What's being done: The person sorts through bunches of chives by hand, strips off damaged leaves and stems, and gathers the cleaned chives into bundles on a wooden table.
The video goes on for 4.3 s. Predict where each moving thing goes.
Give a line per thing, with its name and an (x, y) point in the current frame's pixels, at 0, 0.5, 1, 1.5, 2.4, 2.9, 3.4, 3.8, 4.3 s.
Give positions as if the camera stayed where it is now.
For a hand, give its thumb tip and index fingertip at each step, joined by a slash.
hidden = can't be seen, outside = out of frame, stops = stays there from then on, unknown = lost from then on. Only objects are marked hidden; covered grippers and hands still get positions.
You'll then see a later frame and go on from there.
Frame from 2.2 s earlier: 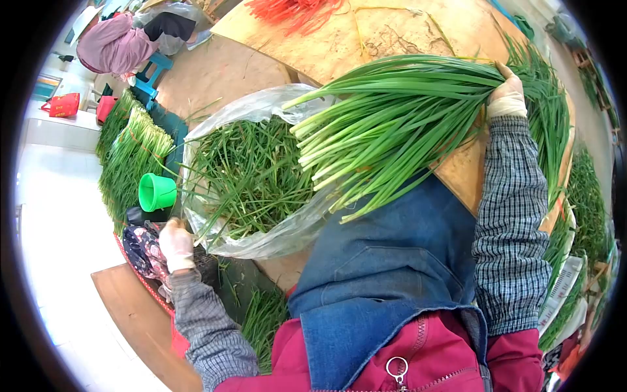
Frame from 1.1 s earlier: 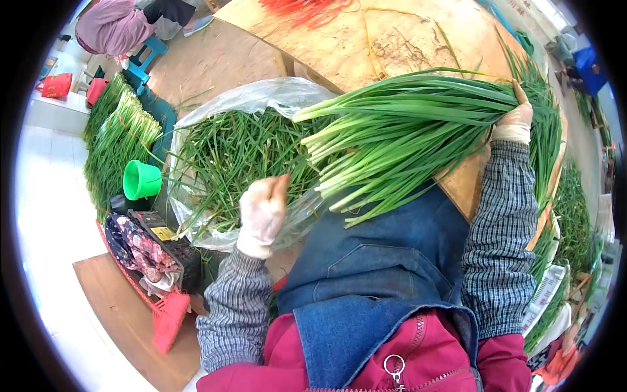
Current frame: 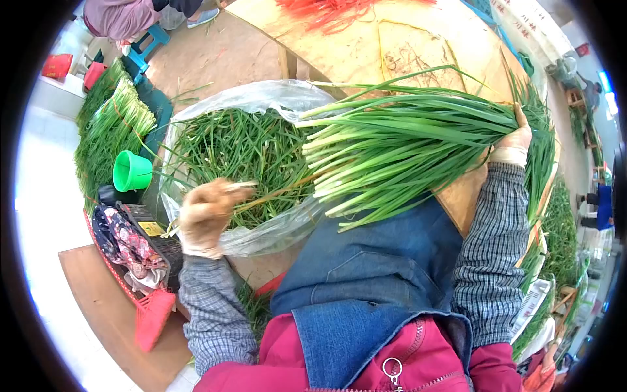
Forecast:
large bunch of chives: (411, 137) (413, 139) (413, 143) (409, 146) (413, 149) (419, 158) (425, 158) (423, 163) (427, 164)
left hand: (213, 210)/(219, 210) (328, 150)/(330, 138) (325, 162)/(326, 152) (287, 164)/(285, 172) (315, 152)/(311, 144) (222, 186)/(224, 172) (352, 138)/(353, 136) (253, 136)/(248, 151) (333, 155)/(335, 157)
right hand: (515, 104)/(508, 102) (514, 106)/(507, 104) (511, 105)/(506, 105) (511, 109)/(505, 107) (515, 108)/(508, 105) (523, 111)/(516, 106) (528, 110)/(518, 105) stops

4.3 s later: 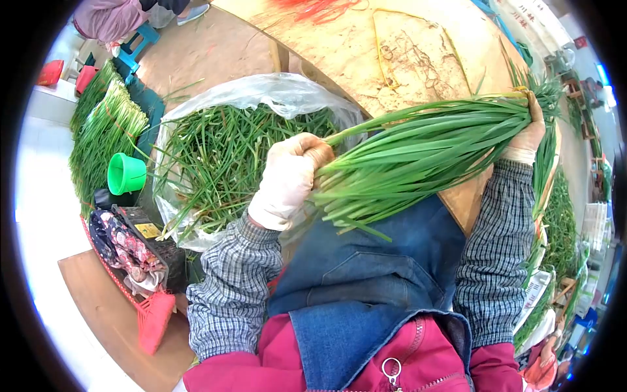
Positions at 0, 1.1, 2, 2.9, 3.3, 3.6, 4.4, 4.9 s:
large bunch of chives: (426, 157) (407, 89) (387, 103) (383, 79) (369, 82) (369, 87) (370, 83) (392, 77)
withered yellow chive leaves: hidden hidden hidden (350, 140) (306, 162) (197, 198) hidden hidden
left hand: (325, 150)/(328, 151) (279, 68)/(283, 76) (236, 130)/(245, 119) (338, 125)/(340, 124) (290, 142)/(304, 151) (168, 205)/(174, 201) (346, 157)/(346, 154) (432, 128)/(424, 124)
right hand: (529, 97)/(519, 92) (505, 26)/(497, 31) (484, 65)/(481, 66) (486, 61)/(481, 69) (466, 76)/(469, 64) (471, 64)/(474, 68) (472, 69)/(472, 71) (473, 79)/(471, 77)

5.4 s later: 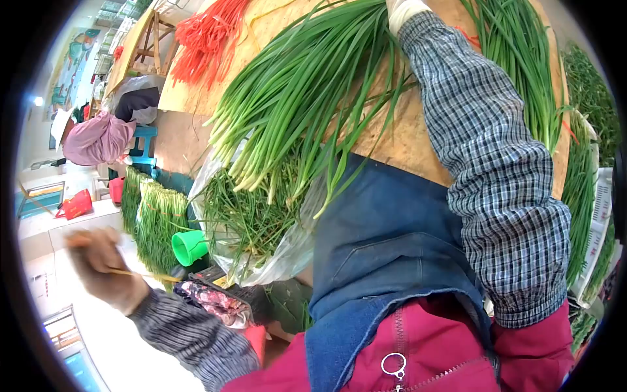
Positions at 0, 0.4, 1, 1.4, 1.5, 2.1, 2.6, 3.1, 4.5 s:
large bunch of chives: (304, 83) (307, 82) (311, 83) (315, 79) (316, 81) (315, 82) (318, 84) (314, 77) (291, 63)
small bunch of chives: hidden hidden hidden hidden hidden hidden hidden (271, 193) (133, 227)
left hand: (81, 233)/(94, 230) (278, 199)/(268, 186) (229, 250)/(220, 248) (232, 233)/(230, 236) (232, 243)/(225, 243) (241, 227)/(237, 223) (288, 184)/(297, 185) (223, 244)/(229, 244) (249, 258)/(245, 252)
right hand: outside outside outside outside outside outside outside outside (193, 294)/(192, 288)

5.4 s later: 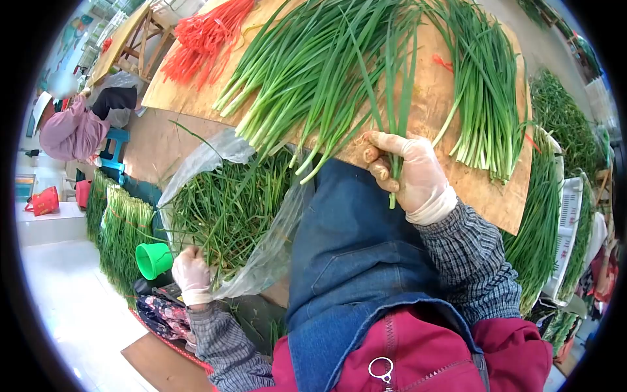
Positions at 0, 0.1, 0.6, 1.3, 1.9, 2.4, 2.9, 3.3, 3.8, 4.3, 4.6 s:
small bunch of chives: (397, 108) (392, 110) (378, 111) (397, 124) (389, 119) (385, 109) (432, 77) (397, 89) (404, 84) (367, 85) (332, 82)
left hand: (205, 245)/(205, 245) (210, 243)/(208, 240) (335, 176)/(342, 179) (360, 143)/(357, 161) (203, 192)/(194, 162) (227, 237)/(225, 219) (260, 168)/(261, 162) (202, 229)/(197, 221) (281, 108)/(274, 103) (259, 108)/(265, 114) (279, 123)/(280, 122)
right hand: (377, 135)/(369, 143) (372, 141)/(366, 149) (361, 144)/(349, 149) (384, 151)/(378, 155) (378, 154)/(369, 155) (373, 142)/(360, 142) (428, 97)/(411, 102) (389, 112)/(371, 120) (390, 114)/(371, 122) (339, 113)/(332, 119) (299, 110)/(299, 118)

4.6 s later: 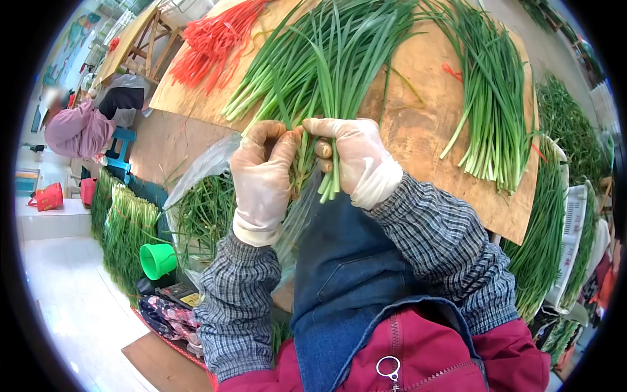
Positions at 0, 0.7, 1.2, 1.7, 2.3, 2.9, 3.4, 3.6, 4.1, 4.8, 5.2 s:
small bunch of chives: (345, 93) (343, 91) (354, 103) (370, 111) (410, 100) (502, 86) (480, 78) (450, 86) (385, 99) (389, 119) (386, 124)
left hand: (291, 133)/(292, 132) (195, 242)/(197, 240) (323, 182)/(329, 189) (250, 214)/(247, 212) (287, 197)/(284, 191) (403, 133)/(380, 112) (375, 124)/(376, 116) (242, 237)/(244, 225) (296, 173)/(287, 170) (339, 205)/(344, 193) (353, 186)/(358, 185)
right hand: (311, 120)/(311, 128) (315, 124)/(308, 123) (334, 142)/(316, 144) (346, 146)/(343, 147) (417, 123)/(396, 118) (505, 112)/(472, 104) (465, 120)/(442, 117) (438, 125)/(420, 123) (368, 136)/(357, 140) (371, 154)/(360, 159) (368, 159)/(356, 164)

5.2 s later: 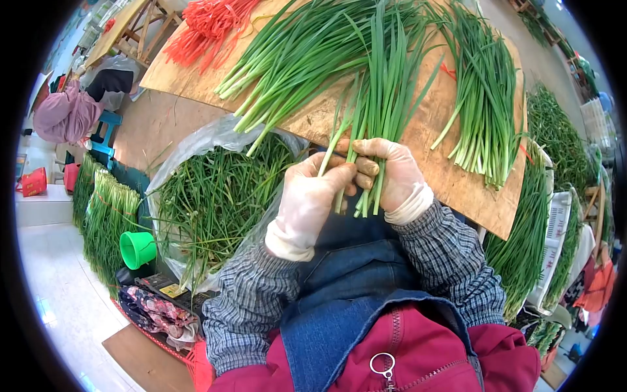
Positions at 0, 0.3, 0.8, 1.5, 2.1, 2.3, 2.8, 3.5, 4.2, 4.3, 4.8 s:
small bunch of chives: (382, 108) (389, 110) (383, 106) (394, 74) (444, 54) (426, 58) (395, 95) (370, 95) (381, 91) (393, 86) (387, 86)
left hand: (346, 167)/(350, 168) (344, 161)/(346, 163) (351, 178)/(354, 166) (322, 168)/(319, 156) (313, 152)/(311, 132) (262, 111)/(250, 84) (262, 127)/(273, 131) (254, 132)/(254, 128) (307, 155)/(306, 156) (279, 151)/(283, 153) (341, 149)/(335, 154)
right hand: (361, 141)/(349, 146) (363, 145)/(362, 149) (361, 134)/(357, 139) (351, 122)/(345, 135) (407, 98)/(402, 114) (398, 104)/(385, 112) (373, 127)/(359, 121) (334, 125)/(327, 128) (347, 122)/(343, 124) (355, 116)/(349, 120) (352, 118)/(347, 124)

